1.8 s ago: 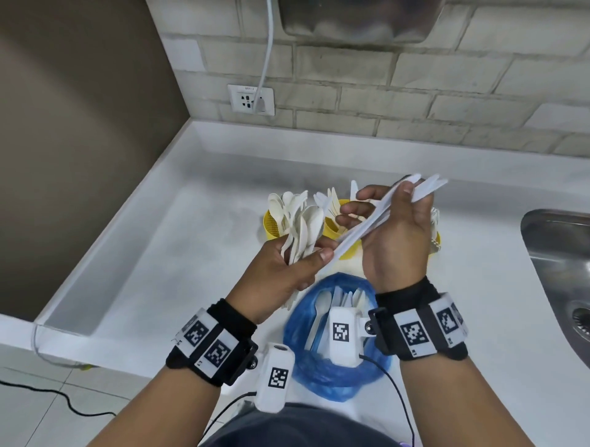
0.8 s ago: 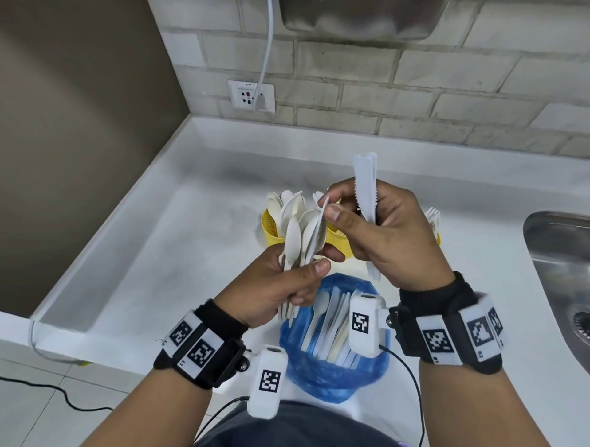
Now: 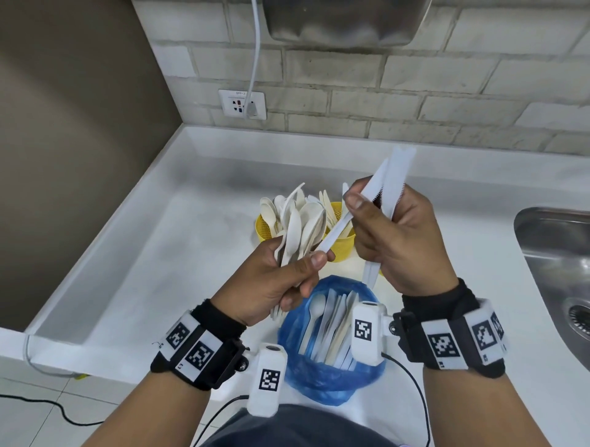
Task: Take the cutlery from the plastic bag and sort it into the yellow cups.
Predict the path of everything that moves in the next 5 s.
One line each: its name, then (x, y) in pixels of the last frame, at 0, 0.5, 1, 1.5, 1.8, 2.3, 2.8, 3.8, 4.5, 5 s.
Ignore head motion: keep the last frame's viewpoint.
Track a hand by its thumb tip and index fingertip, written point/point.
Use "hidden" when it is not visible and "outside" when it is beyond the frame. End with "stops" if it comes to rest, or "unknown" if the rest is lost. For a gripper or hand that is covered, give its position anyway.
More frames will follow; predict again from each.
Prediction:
bunch of white plastic knives: (383, 207) (421, 201) (400, 220) (396, 221) (387, 226) (386, 212) (432, 198) (350, 213) (323, 233) (345, 241)
bunch of white plastic forks and spoons: (293, 244) (311, 244) (306, 251) (301, 255) (298, 259) (299, 256) (299, 249) (282, 254) (266, 257) (285, 255)
left hand: (321, 250)/(330, 258) (335, 264)/(334, 267) (303, 261)/(307, 237) (311, 266)/(309, 249) (322, 274)/(323, 253) (325, 271)/(331, 248) (322, 258)/(336, 251) (305, 238)/(317, 246) (297, 264)/(297, 260) (311, 259)/(316, 254)
right hand: (352, 195)/(354, 202) (433, 171)/(416, 183) (370, 221)/(356, 224) (357, 217)/(347, 220) (347, 228)/(331, 224) (353, 200)/(340, 197) (432, 176)/(424, 183) (305, 217)/(325, 224) (302, 241)/(301, 252) (318, 234)/(314, 249)

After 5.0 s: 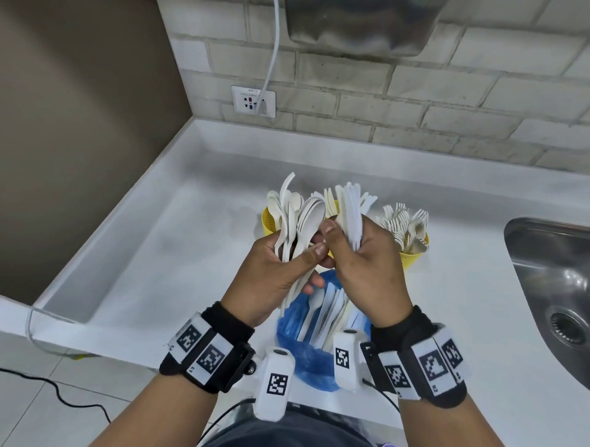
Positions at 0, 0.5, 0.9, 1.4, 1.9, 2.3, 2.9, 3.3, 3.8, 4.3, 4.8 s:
bunch of white plastic knives: (353, 230) (487, 216) (489, 202) (462, 212) (426, 212) (429, 179) (355, 184) (342, 200) (362, 206) hidden hidden
bunch of white plastic forks and spoons: (295, 241) (328, 253) (350, 244) (347, 246) (330, 231) (314, 219) (306, 218) (310, 215) (330, 212) (340, 216) (343, 218)
left hand: (320, 246)/(324, 243) (353, 248)/(354, 254) (373, 245)/(375, 242) (372, 240)/(380, 243) (354, 223)/(353, 220) (333, 210)/(340, 218) (325, 206)/(329, 220) (331, 204)/(329, 219) (348, 210)/(346, 219) (362, 217)/(362, 219) (367, 220)/(364, 222)
right hand: (328, 223)/(323, 237) (498, 183)/(464, 201) (440, 174)/(449, 218) (409, 187)/(425, 226) (400, 188)/(389, 220) (399, 164)/(392, 191) (333, 181)/(342, 204) (324, 190)/(337, 203) (362, 177)/(354, 175) (378, 186)/(378, 180) (380, 189)/(380, 184)

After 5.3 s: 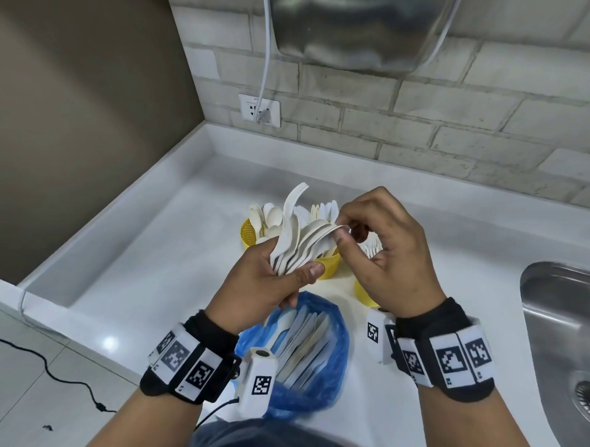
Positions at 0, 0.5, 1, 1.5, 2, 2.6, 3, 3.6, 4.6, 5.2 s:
bunch of white plastic forks and spoons: (295, 249) (294, 244) (300, 241) (300, 247) (302, 246) (312, 246) (312, 245) (325, 238) (320, 239) (327, 236)
bunch of white plastic spoons: hidden (356, 225) (392, 215) (372, 221) (371, 217) (392, 222) (370, 234) (385, 238) (405, 221) (403, 222)
left hand: (319, 264)/(312, 263) (318, 248)/(319, 255) (318, 235)/(338, 250) (324, 239)/(342, 255) (324, 238)/(340, 257) (332, 248)/(340, 244) (333, 253)/(335, 231) (334, 251)/(344, 243) (330, 247)/(350, 256) (337, 243)/(357, 262)
right hand: (341, 228)/(339, 227) (355, 215)/(338, 218) (369, 206)/(364, 214) (352, 213)/(343, 225) (355, 210)/(341, 227) (355, 210)/(359, 226) (321, 239)/(326, 233) (349, 224)/(343, 235) (409, 196)/(386, 202) (371, 200)/(362, 219)

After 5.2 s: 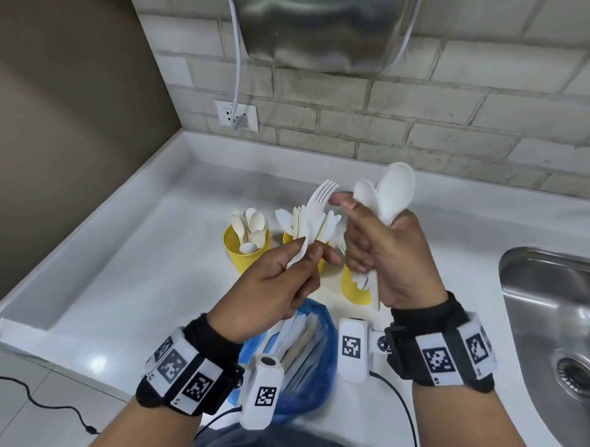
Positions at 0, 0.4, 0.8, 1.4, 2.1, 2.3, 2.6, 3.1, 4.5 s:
bunch of white plastic forks and spoons: (305, 238) (303, 247) (295, 251) (304, 259) (289, 267) (300, 265) (301, 258) (261, 260) (208, 240)
bunch of white plastic spoons: (378, 219) (355, 227) (335, 243) (343, 243) (350, 247) (354, 243) (341, 232) (353, 216) (246, 216)
left hand: (315, 245)/(337, 262) (313, 254)/(316, 266) (307, 258)/(306, 256) (319, 276)/(308, 263) (293, 260)/(296, 258) (298, 263)/(305, 266) (297, 246)/(302, 268) (282, 249)/(293, 255) (231, 245)/(218, 246)
right hand: (345, 200)/(338, 219) (322, 215)/(331, 235) (300, 237)/(312, 253) (322, 236)/(329, 246) (329, 252)/(324, 228) (328, 243)/(328, 230) (314, 229)/(326, 210) (329, 183)/(316, 216) (230, 218)/(239, 215)

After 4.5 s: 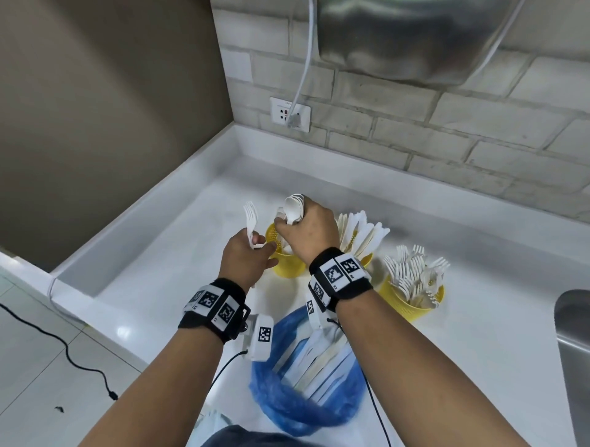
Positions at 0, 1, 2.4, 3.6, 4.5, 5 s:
bunch of white plastic forks and spoons: (252, 235) (263, 220) (496, 287) hidden hidden hidden
bunch of white plastic spoons: (291, 217) (291, 232) stops
bunch of mixed white plastic cutlery: (318, 363) (318, 363) (318, 363) (318, 363) (318, 363) (324, 352)
left hand: (273, 243)/(261, 242) (278, 232)/(261, 241) (343, 280)/(349, 277) (337, 273)/(346, 270) (329, 336)/(318, 327) (333, 374)/(294, 336)
right hand: (277, 217)/(286, 215) (289, 200)/(283, 185) (527, 266)/(513, 263) (392, 305)/(456, 263) (446, 315)/(446, 292) (334, 395)/(340, 414)

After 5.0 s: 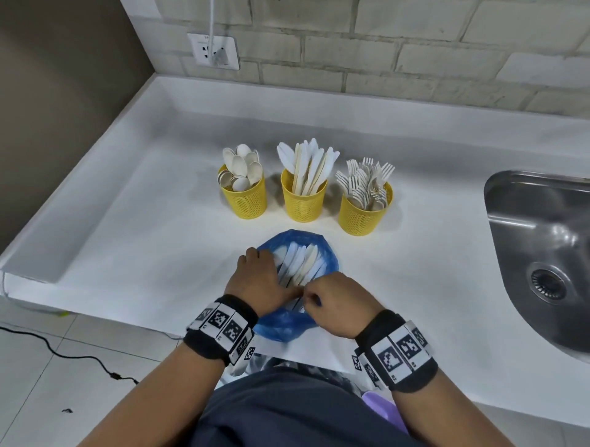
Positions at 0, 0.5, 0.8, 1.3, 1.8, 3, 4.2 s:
blue plastic bag: (291, 286) (296, 288) (291, 288) (289, 285) (291, 283) (291, 282) (311, 283)
bunch of mixed white plastic cutlery: (297, 269) (298, 274) (294, 274) (294, 267) (288, 260) (297, 267) (314, 266)
left hand: (307, 283)/(268, 266) (299, 287)/(275, 272) (297, 290)/(273, 273) (293, 284)/(275, 259) (292, 279)/(276, 262) (295, 285)/(285, 274) (320, 295)/(314, 273)
right hand: (311, 299)/(318, 311) (318, 302)/(317, 310) (319, 302)/(322, 309) (312, 305)/(316, 303) (313, 308)/(306, 279) (319, 305)/(303, 274) (334, 258)/(330, 267)

